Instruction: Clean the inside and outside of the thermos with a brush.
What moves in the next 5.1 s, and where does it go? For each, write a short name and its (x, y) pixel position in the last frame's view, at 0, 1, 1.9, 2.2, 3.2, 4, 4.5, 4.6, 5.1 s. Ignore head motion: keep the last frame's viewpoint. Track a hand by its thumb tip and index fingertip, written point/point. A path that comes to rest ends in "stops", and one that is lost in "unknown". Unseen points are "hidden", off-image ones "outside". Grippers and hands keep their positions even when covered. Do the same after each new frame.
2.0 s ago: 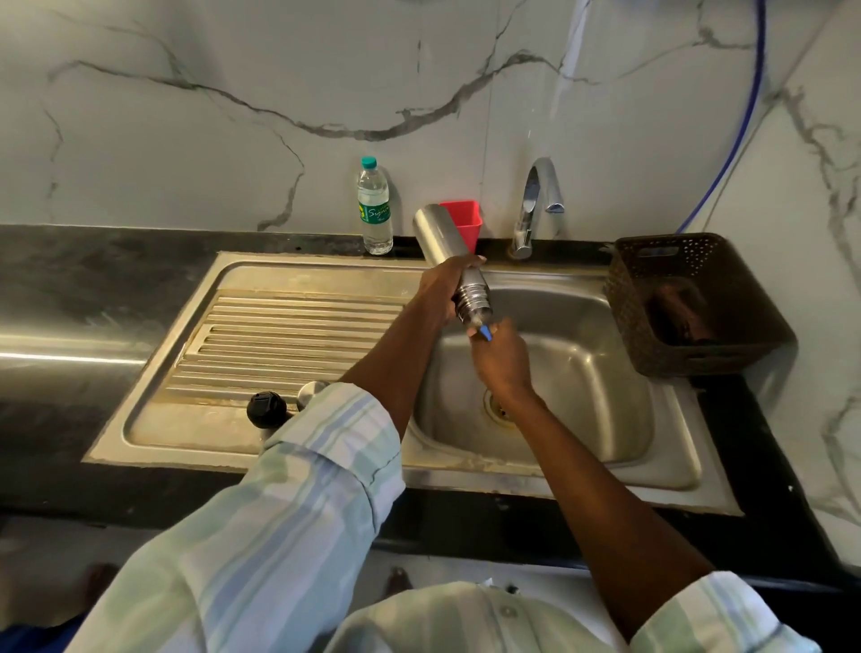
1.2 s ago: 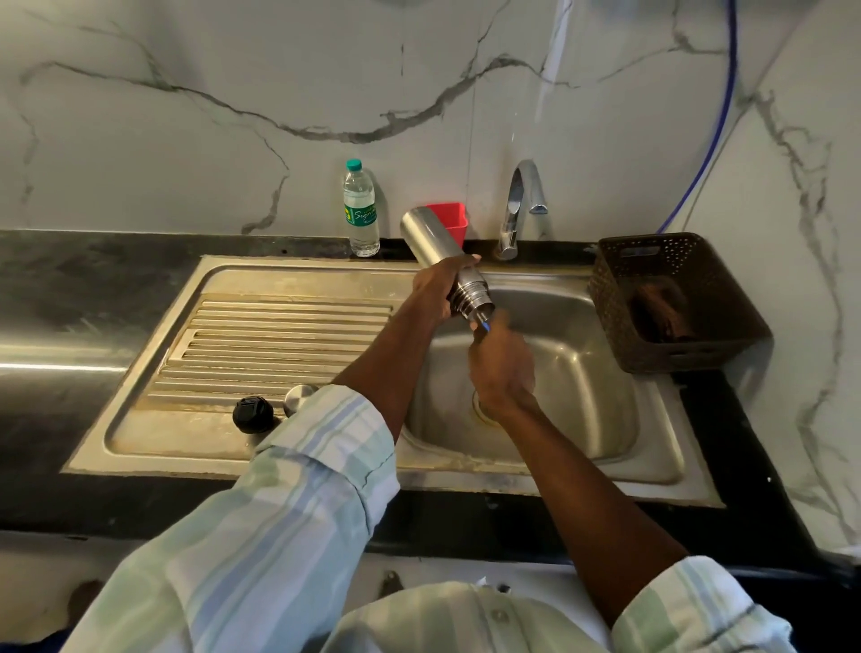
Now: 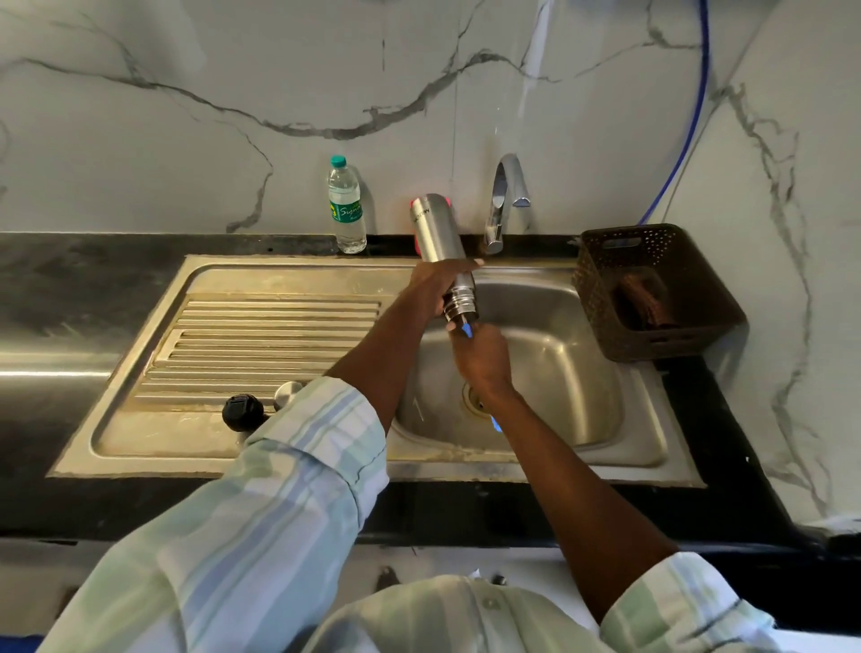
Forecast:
stainless steel thermos: (443, 254) (446, 256) (449, 253) (453, 245) (451, 254) (482, 259) (475, 270) (465, 273) (462, 273)
blue and white bottle brush: (465, 326) (466, 330) (481, 323) (466, 327) (473, 325) (498, 326) (489, 347) (489, 334) (481, 323)
left hand: (484, 264)/(450, 270) (468, 262)/(462, 272) (480, 266)/(469, 269) (464, 264)/(462, 269) (471, 269)/(466, 275) (504, 268)/(492, 278) (497, 273)/(483, 286) (505, 280)/(473, 288) (498, 268)/(475, 283)
right hand: (456, 326)/(461, 338) (467, 326)/(462, 339) (483, 326)/(485, 331) (468, 320)/(453, 337) (473, 330)/(458, 343) (492, 333)/(506, 332) (480, 342)/(474, 347) (489, 342)/(486, 346) (490, 333)/(483, 355)

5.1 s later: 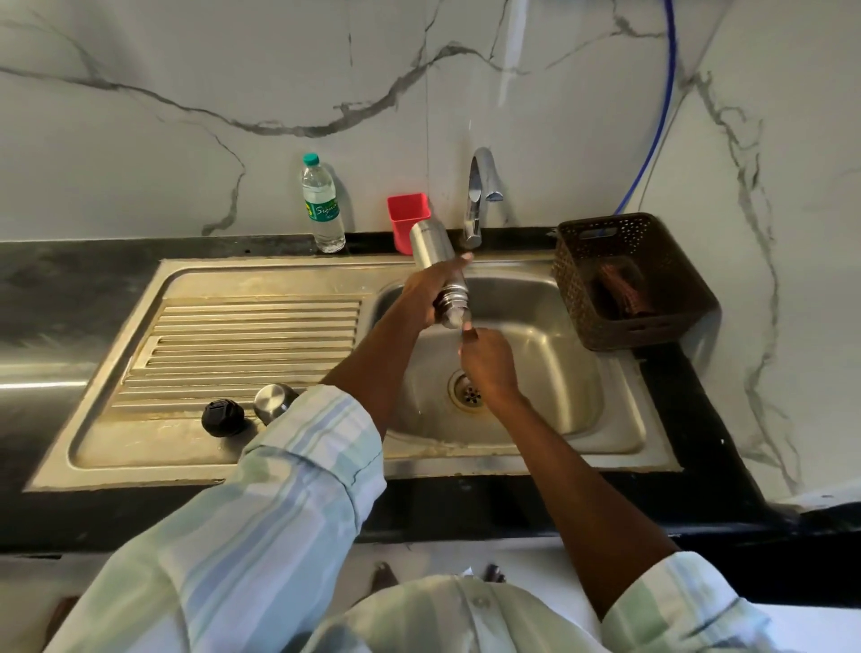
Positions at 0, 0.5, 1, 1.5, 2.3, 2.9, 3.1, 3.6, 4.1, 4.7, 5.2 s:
stainless steel thermos: (439, 269) (440, 254) (474, 262) (437, 256) (430, 247) (438, 240) (442, 243) (456, 249) (438, 245) stops
blue and white bottle brush: (459, 319) (465, 326) (473, 324) (466, 318) (456, 310) (456, 307) (453, 307) (466, 313) (458, 312) (470, 308) (471, 304)
left hand: (473, 264)/(452, 279) (460, 274)/(457, 278) (460, 264)/(465, 289) (464, 256)/(450, 270) (450, 248)/(446, 264) (457, 243)/(457, 258) (458, 245)/(456, 262) (469, 252)/(459, 269) (459, 246)/(453, 265) (472, 248)/(463, 264) (470, 246)/(464, 263)
right hand: (468, 328)/(462, 350) (462, 330)/(452, 353) (471, 327)/(464, 333) (471, 320)/(466, 330) (460, 322)/(445, 332) (459, 323)/(445, 332) (453, 327)/(444, 336) (458, 326)/(452, 329) (460, 334)/(454, 348) (475, 327)/(477, 341) (478, 326)/(477, 331)

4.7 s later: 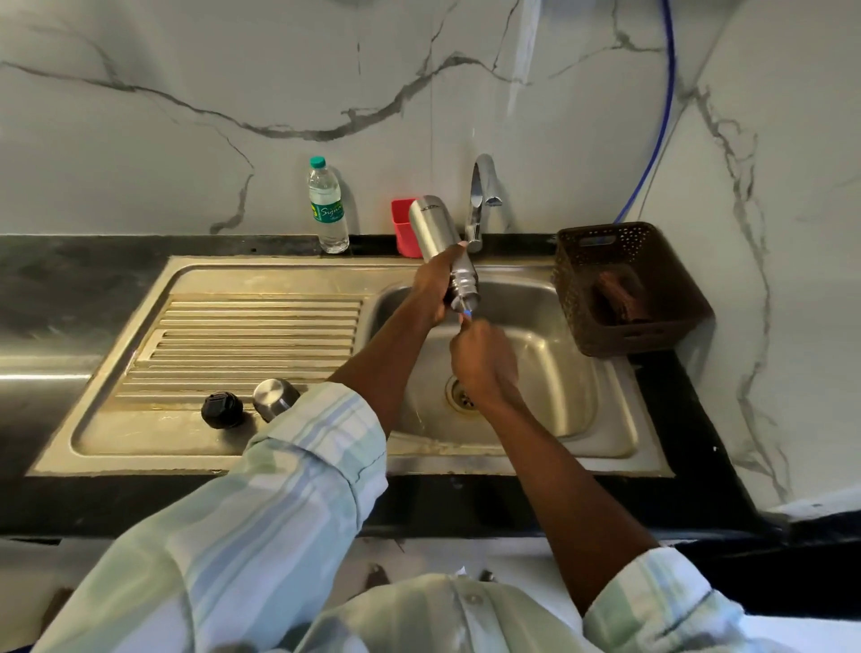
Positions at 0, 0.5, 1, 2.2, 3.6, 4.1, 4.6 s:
stainless steel thermos: (443, 249) (441, 247) (449, 240) (421, 248) (431, 225) (453, 272) (437, 321)
blue and white bottle brush: (467, 310) (467, 305) (446, 316) (456, 319) (487, 368) (513, 354) (458, 344)
left hand: (470, 250)/(461, 267) (468, 248)/(462, 266) (457, 244)/(467, 255) (444, 237)/(432, 252) (449, 208)/(439, 231) (454, 255)/(467, 271) (427, 332)/(441, 321)
right hand: (470, 328)/(472, 342) (474, 327)/(473, 332) (447, 318)/(433, 332) (467, 333)/(458, 349) (465, 322)/(459, 331) (501, 302)/(491, 312) (456, 339)/(457, 316)

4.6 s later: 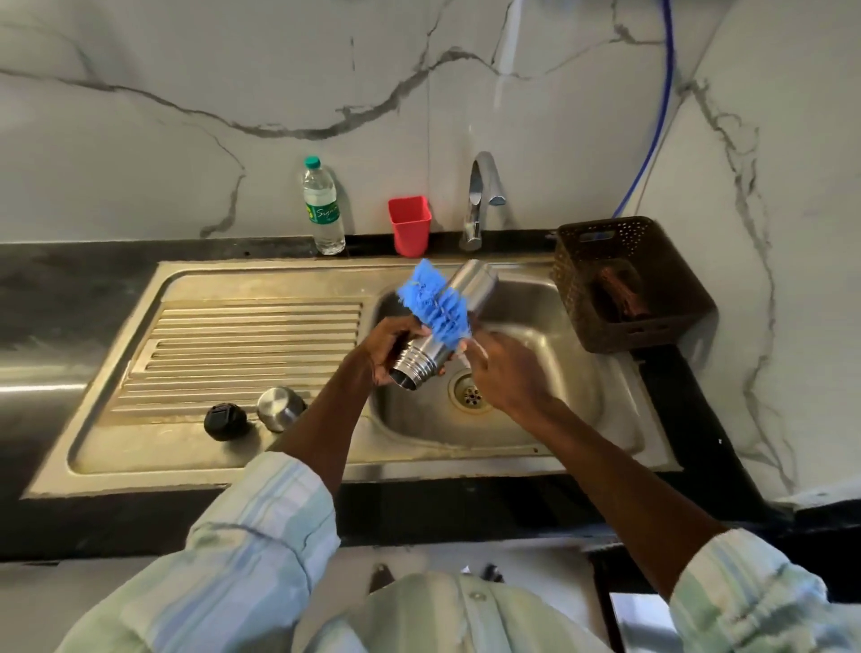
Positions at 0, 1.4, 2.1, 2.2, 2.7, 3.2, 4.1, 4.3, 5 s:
stainless steel thermos: (444, 324) (463, 338) (456, 322) (451, 318) (429, 338) (422, 333) (424, 327) (412, 324) (401, 314)
blue and white bottle brush: (467, 347) (528, 319) (479, 331) (477, 333) (481, 323) (466, 340) (466, 309) (450, 326) (449, 349)
left hand: (436, 337)/(448, 323) (439, 380)/(439, 319) (451, 369)/(428, 321) (452, 350)/(425, 312) (415, 344)/(436, 345) (426, 356)/(434, 327) (425, 302)/(424, 311) (402, 293)/(422, 304) (388, 298)/(407, 304)
right hand: (465, 343)/(465, 318) (526, 313)/(533, 316) (476, 323)/(479, 318) (472, 324)/(475, 327) (473, 313)/(473, 312) (454, 329)/(452, 324) (449, 292)/(446, 302) (439, 312)/(443, 316) (438, 340)/(435, 319)

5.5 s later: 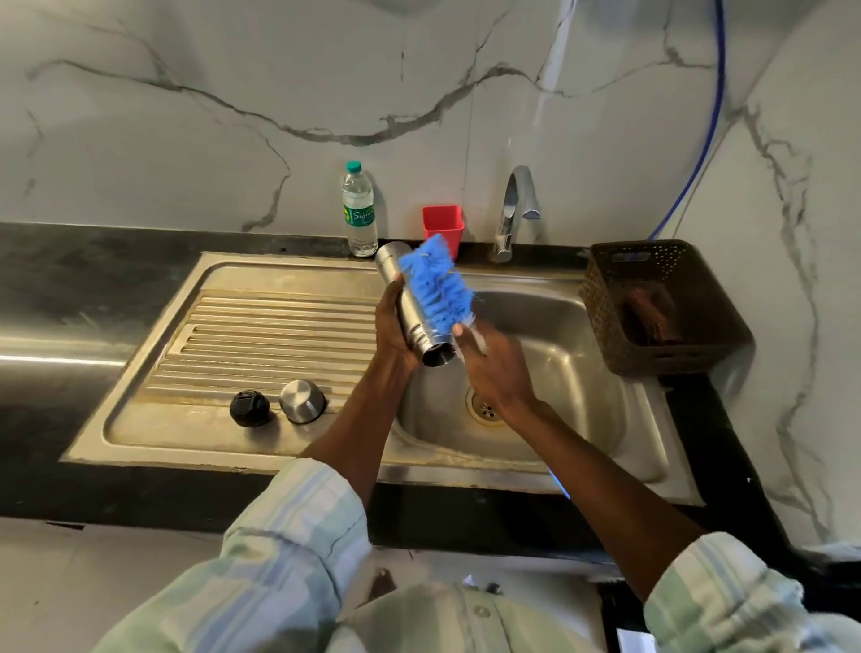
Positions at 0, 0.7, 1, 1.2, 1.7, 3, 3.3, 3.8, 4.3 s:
stainless steel thermos: (413, 306) (413, 300) (414, 291) (418, 274) (422, 295) (419, 292) (424, 293) stops
blue and white bottle brush: (478, 351) (487, 371) (485, 372) (448, 345) (477, 377) (478, 383) (477, 380) stops
left hand: (414, 280)/(431, 280) (422, 284)/(434, 289) (415, 282)/(431, 285) (410, 291)/(431, 286) (430, 282)/(444, 292) (431, 280)/(435, 288) (428, 274)/(437, 288) (426, 275)/(441, 285) (441, 277)/(444, 287)
right hand: (460, 324)/(457, 323) (466, 329)/(463, 336) (463, 321)/(459, 329) (440, 324)/(441, 328) (466, 321)/(461, 333) (465, 330)/(458, 340) (466, 326)/(457, 335) stops

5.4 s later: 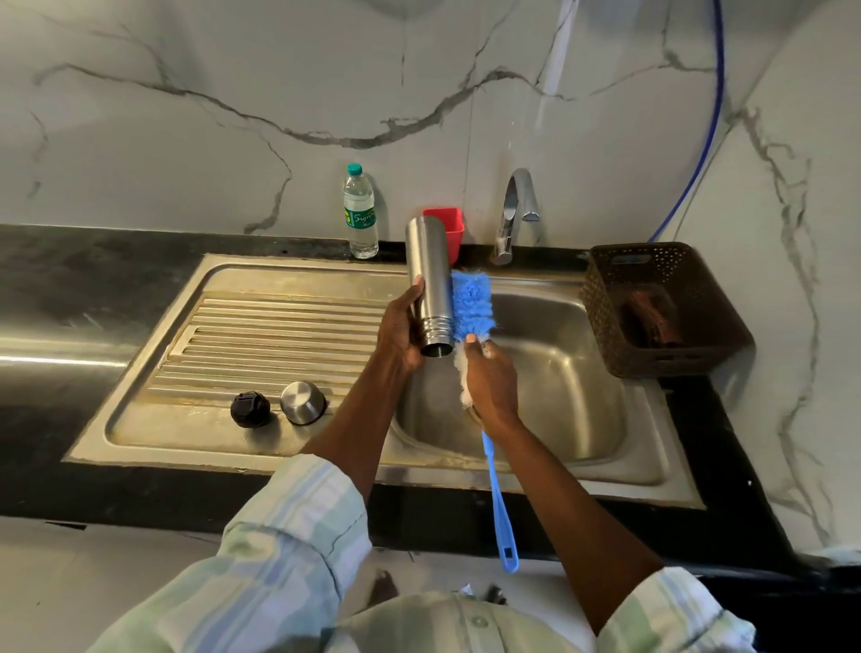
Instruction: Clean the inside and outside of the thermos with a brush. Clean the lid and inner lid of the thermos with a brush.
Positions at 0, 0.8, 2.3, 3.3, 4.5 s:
stainless steel thermos: (430, 285) (443, 291) (262, 253) (236, 266) (290, 275)
blue and white bottle brush: (476, 390) (483, 389) (389, 362) (345, 366) (475, 373)
steel thermos lid: (303, 403) (303, 403) (303, 403) (303, 403) (432, 372)
left hand: (431, 286)/(437, 294) (447, 284)/(451, 294) (327, 285)/(291, 264) (295, 307)/(267, 275) (439, 353)/(450, 346)
right hand: (467, 330)/(455, 340) (471, 325)/(460, 340) (369, 331)/(379, 329) (320, 336)/(333, 326) (463, 362)/(462, 337)

